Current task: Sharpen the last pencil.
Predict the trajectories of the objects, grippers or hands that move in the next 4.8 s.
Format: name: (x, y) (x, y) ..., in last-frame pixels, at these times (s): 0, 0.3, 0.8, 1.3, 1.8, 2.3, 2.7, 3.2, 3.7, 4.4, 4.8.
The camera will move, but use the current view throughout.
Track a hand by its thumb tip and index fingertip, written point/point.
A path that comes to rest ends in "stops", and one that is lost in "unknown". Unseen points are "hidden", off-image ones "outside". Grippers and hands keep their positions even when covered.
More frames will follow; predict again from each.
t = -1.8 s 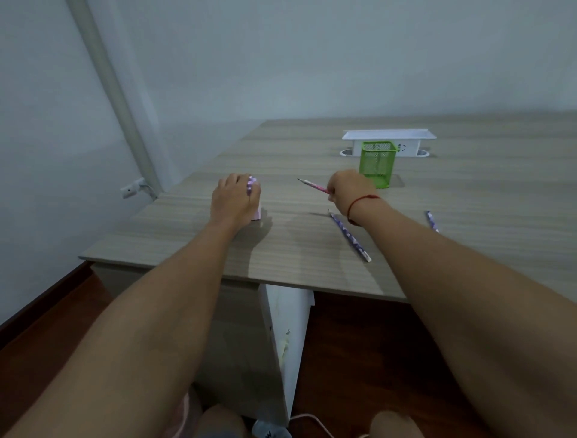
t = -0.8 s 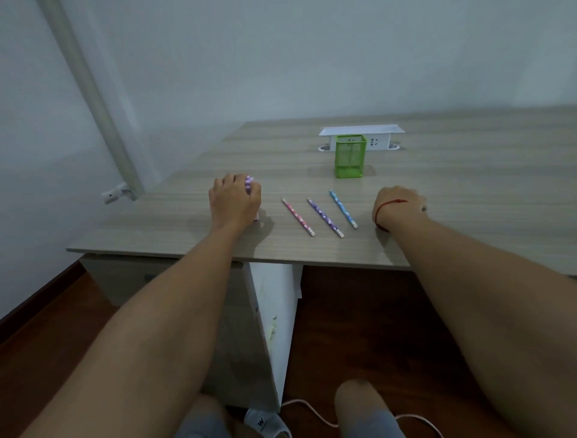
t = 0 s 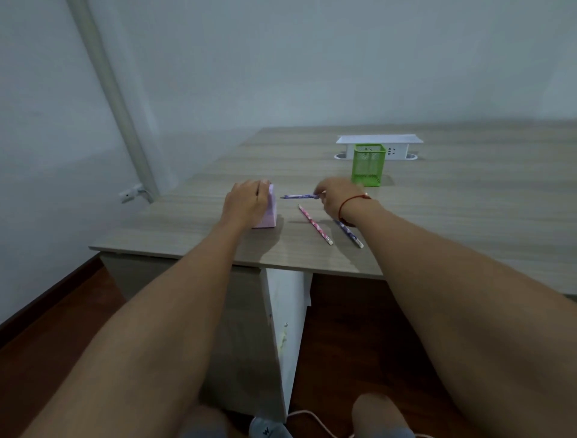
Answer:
lilac hand-crank pencil sharpener: (266, 207) (266, 207) (265, 205) (259, 205) (256, 206) (249, 209) (250, 206) (248, 204) (246, 202) stops
purple patterned pencil: (317, 196) (307, 196) (298, 199) (297, 195) (300, 189) stops
left hand: (262, 179)/(265, 191) (261, 181)/(264, 192) (257, 182)/(263, 191) (252, 181)/(257, 193) (242, 183)/(249, 187) (231, 223)/(237, 220) (230, 216)/(232, 223) (231, 218)/(232, 223) (218, 184)/(224, 178) (227, 219)/(228, 221) (224, 196)/(228, 194)
right hand: (327, 195)/(314, 194) (311, 198)/(299, 197) (282, 195)/(285, 209) (275, 192)/(280, 197) (274, 200)/(262, 178) (257, 208)/(245, 183) (251, 209)/(247, 193) (248, 209)/(245, 191) (249, 207)/(243, 188) (249, 202)/(246, 192) (249, 201)/(245, 188)

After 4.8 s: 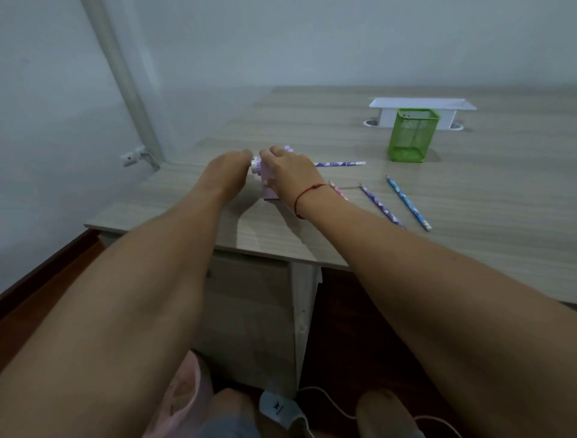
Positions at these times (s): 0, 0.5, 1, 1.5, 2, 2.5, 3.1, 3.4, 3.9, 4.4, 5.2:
left hand: (240, 168)/(245, 165) (234, 160)/(242, 157) (243, 187)/(244, 190) (244, 171)/(248, 166) (241, 172)/(244, 168) (251, 180)/(251, 181) (236, 141)/(239, 142) (242, 183)/(245, 185) (249, 180)/(247, 189) (232, 156)/(240, 153) (237, 156)/(238, 157)
right hand: (272, 176)/(267, 160) (272, 172)/(266, 160) (271, 171)/(267, 158) (270, 164)/(266, 150) (266, 165)/(265, 156) (269, 162)/(267, 154) (267, 158)/(265, 152) (267, 161)/(265, 152) (268, 156)/(267, 147) stops

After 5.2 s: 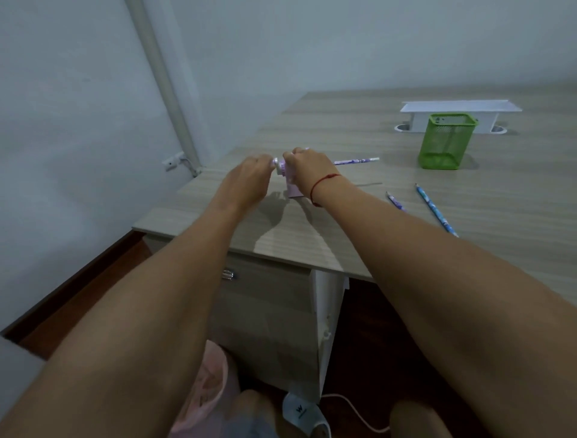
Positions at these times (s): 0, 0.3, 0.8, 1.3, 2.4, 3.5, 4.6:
left hand: (266, 166)/(267, 167) (275, 191)/(272, 198) (264, 153)/(268, 153) (272, 192)/(272, 192) (273, 190)/(273, 195) (275, 184)/(271, 189) (272, 196)/(270, 197)

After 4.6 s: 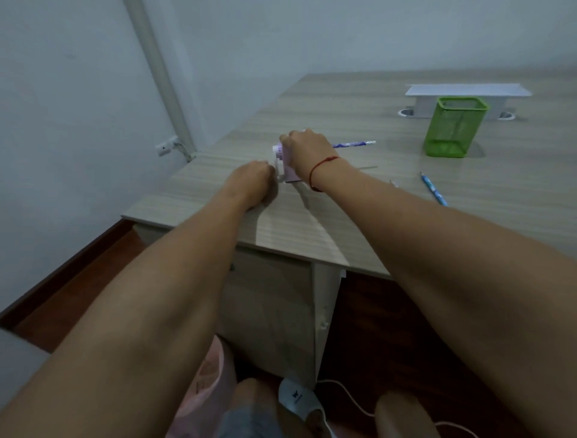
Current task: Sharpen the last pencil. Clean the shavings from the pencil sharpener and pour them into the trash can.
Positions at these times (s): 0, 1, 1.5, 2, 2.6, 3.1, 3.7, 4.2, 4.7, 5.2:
lilac hand-crank pencil sharpener: (290, 160) (288, 158) (295, 155) (301, 159) (301, 160) (302, 169) (302, 179) (300, 178) (301, 176) (295, 175)
pink shavings drawer: hidden hidden hidden hidden hidden hidden hidden (312, 194) (327, 186) (322, 118)
purple patterned pencil: (347, 144) (347, 144) (342, 139) (342, 148) (385, 155) (433, 177) (400, 217) stops
left hand: (268, 184)/(267, 185) (268, 172)/(265, 177) (269, 167)/(265, 174) (303, 133)/(302, 141) (308, 131)/(306, 147) (305, 140)/(306, 154) (305, 148)/(308, 165) (301, 149)/(304, 155) (305, 143)/(305, 154) (293, 97)/(300, 119)
right hand: (292, 145)/(290, 140) (287, 145)/(288, 143) (328, 148)/(319, 136) (325, 139)/(320, 142) (386, 153)/(384, 146) (425, 166)/(430, 154) (430, 175)/(432, 169) (307, 205)/(315, 181) (332, 198)/(332, 177) (324, 139)/(333, 106)

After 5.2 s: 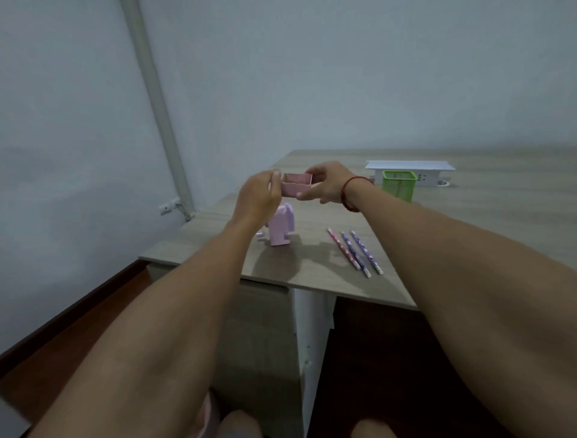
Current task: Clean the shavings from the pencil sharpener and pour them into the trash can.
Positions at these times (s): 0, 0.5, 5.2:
pink shavings drawer: (296, 185) (142, 250) (135, 389)
left hand: (276, 172)/(282, 186) (116, 250)/(137, 256) (119, 389)/(135, 391)
right hand: (297, 198)/(304, 178) (139, 266)/(152, 239) (134, 392)/(137, 392)

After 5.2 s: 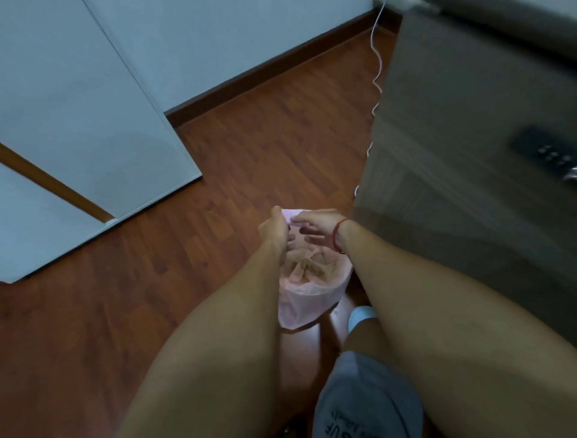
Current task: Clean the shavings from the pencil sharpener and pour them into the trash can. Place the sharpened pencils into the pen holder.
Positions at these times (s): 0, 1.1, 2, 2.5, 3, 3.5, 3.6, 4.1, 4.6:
pink shavings drawer: (292, 217) hidden outside outside hidden hidden hidden hidden hidden

